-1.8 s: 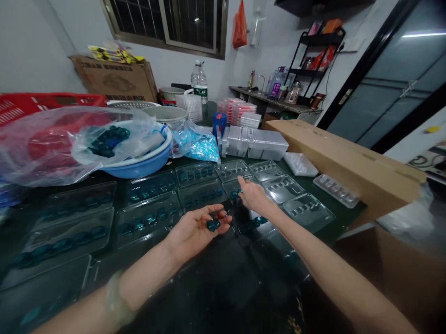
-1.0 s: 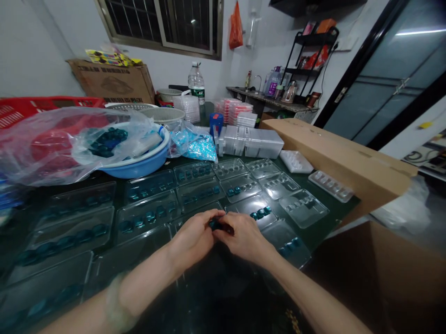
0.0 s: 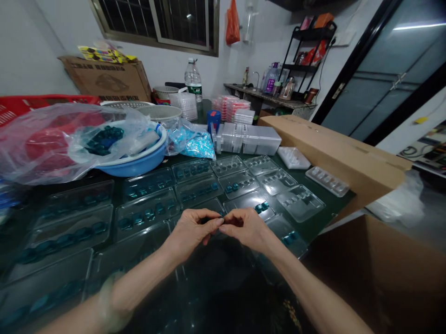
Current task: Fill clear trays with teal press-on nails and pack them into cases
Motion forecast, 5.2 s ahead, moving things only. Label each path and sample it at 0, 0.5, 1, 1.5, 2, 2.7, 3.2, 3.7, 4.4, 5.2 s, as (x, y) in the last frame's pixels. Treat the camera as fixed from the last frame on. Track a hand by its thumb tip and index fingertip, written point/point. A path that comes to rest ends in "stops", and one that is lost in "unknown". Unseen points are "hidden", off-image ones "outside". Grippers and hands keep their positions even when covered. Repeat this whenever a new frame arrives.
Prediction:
teal press-on nail: (222, 220) (223, 224) (225, 217) (227, 221) (223, 219) (228, 221) (237, 218) (239, 212) (240, 182) (240, 183)
left hand: (224, 219)/(225, 222) (224, 222)/(227, 224) (224, 219)/(226, 221) (227, 225)/(228, 221) (221, 227)/(224, 225) (226, 225)/(232, 221) (231, 223)/(237, 221) (241, 213)/(239, 212) (213, 201)/(216, 198) (213, 205)/(214, 201)
right hand: (223, 226)/(223, 229) (225, 226)/(225, 233) (228, 222)/(228, 229) (232, 224)/(232, 230) (227, 223)/(231, 231) (234, 224)/(236, 230) (240, 226)/(235, 218) (245, 215)/(242, 211) (243, 182)/(240, 180) (234, 187)/(233, 175)

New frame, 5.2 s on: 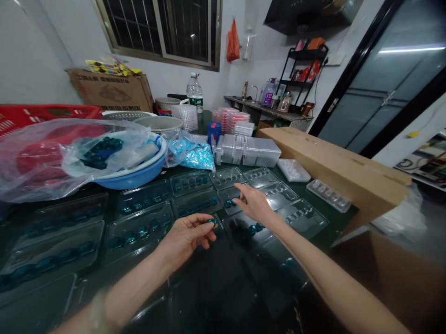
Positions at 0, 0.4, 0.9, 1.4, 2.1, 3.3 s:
teal press-on nail: (214, 222) (225, 229) (231, 241) (230, 240) (225, 247) (248, 193)
left hand: (213, 225)/(214, 219) (226, 229)/(227, 223) (231, 239)/(228, 245) (228, 238)/(227, 237) (226, 240)/(218, 251) (199, 213)/(200, 208)
right hand: (236, 202)/(234, 190) (230, 234)/(226, 232) (234, 248)/(236, 246) (234, 240)/(235, 241) (237, 250)/(234, 240) (251, 194)/(247, 192)

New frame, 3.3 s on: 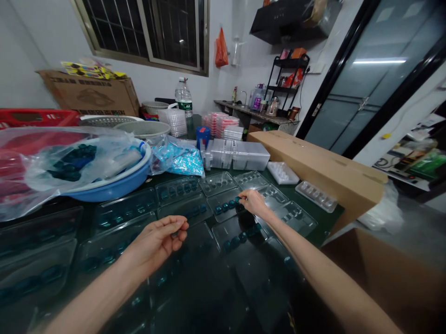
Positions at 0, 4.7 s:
right hand: (242, 200)/(238, 198) (239, 208)/(233, 203)

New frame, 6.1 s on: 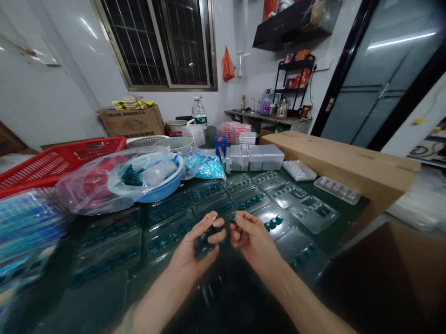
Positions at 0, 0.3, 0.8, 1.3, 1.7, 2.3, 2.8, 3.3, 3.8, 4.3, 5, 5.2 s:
handful of teal press-on nails: (206, 239) (204, 247) (209, 266) (208, 273) (207, 279) (209, 285) (206, 295) (206, 311) (209, 291) (201, 257) (187, 245) (185, 241)
teal press-on nail: (233, 219) (231, 221) (227, 237) (225, 238) (225, 242) (230, 245) (232, 258) (232, 272) (230, 258) (236, 192) (225, 186) (229, 189)
left hand: (212, 219)/(212, 217) (211, 221)/(215, 223) (224, 237)/(224, 239) (225, 238)/(223, 242) (221, 244)/(226, 246) (226, 248)/(226, 252) (228, 259)/(228, 263) (227, 268)/(227, 278) (227, 251)/(230, 263) (209, 234)/(215, 234) (192, 227)/(199, 224) (191, 224)/(197, 220)
right hand: (240, 214)/(239, 219) (235, 220)/(232, 219) (232, 234)/(228, 235) (234, 237)/(227, 241) (228, 240)/(227, 241) (234, 249)/(234, 251) (239, 255)/(239, 261) (236, 264)/(241, 273) (234, 264)/(233, 256) (237, 192)/(237, 191) (228, 189)/(228, 186) (225, 188)/(226, 185)

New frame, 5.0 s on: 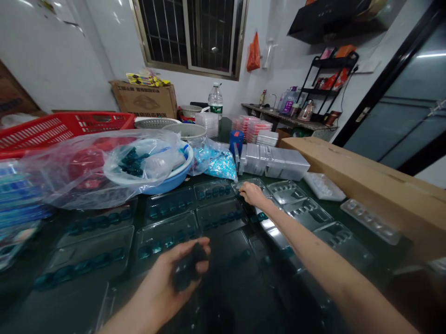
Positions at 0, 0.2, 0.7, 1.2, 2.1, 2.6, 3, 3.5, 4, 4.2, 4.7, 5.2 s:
handful of teal press-on nails: (187, 269) (186, 265) (195, 280) (197, 318) outside outside outside hidden hidden hidden hidden hidden
teal press-on nail: hidden hidden hidden (218, 268) (217, 274) (232, 294) (235, 299) (241, 295) (245, 315) outside (249, 320) (246, 315)
left hand: (197, 245)/(205, 239) (196, 243)/(203, 235) (206, 251)/(208, 254) (217, 272)/(217, 272) (217, 273)/(213, 268) (213, 283)/(222, 288) (223, 289)/(225, 294) (235, 282)/(232, 289) (238, 305)/(233, 315) (238, 315)/(233, 326) (234, 300)/(229, 314) (236, 310)/(230, 321)
right hand: (240, 194)/(240, 190) (238, 193)/(239, 189) (215, 272)/(206, 267) (225, 267)/(228, 267) (226, 254)/(228, 263) (240, 276)/(244, 273) (244, 295)/(243, 282) (248, 288)/(246, 272) (251, 310)/(249, 302) (255, 319)/(257, 318) (260, 300)/(267, 309) (250, 317)/(254, 290)

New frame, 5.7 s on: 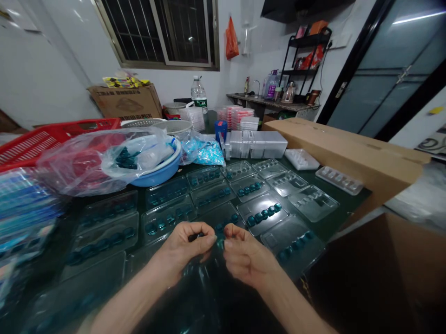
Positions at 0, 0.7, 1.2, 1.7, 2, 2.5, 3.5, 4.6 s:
handful of teal press-on nails: hidden (203, 256) (194, 237) (188, 231) (187, 232) (196, 245) (206, 245) (201, 218)
teal press-on nail: (220, 242) (223, 232) (236, 169) (232, 171) stops
teal press-on nail: hidden hidden hidden hidden (201, 208) (212, 216) (224, 222) (240, 169)
left hand: (217, 237)/(213, 246) (220, 228)/(219, 236) (203, 215)/(208, 212) (197, 208)/(202, 203) (198, 210)/(200, 201) (213, 221)/(213, 219) (219, 217)/(219, 224) (208, 199)/(212, 203)
right hand: (228, 243)/(232, 236) (230, 238)/(226, 233) (237, 167)/(237, 167) (232, 173)/(232, 170) (229, 171)/(229, 166) (215, 219)/(214, 217) (232, 220)/(236, 225) (241, 170)/(242, 169)

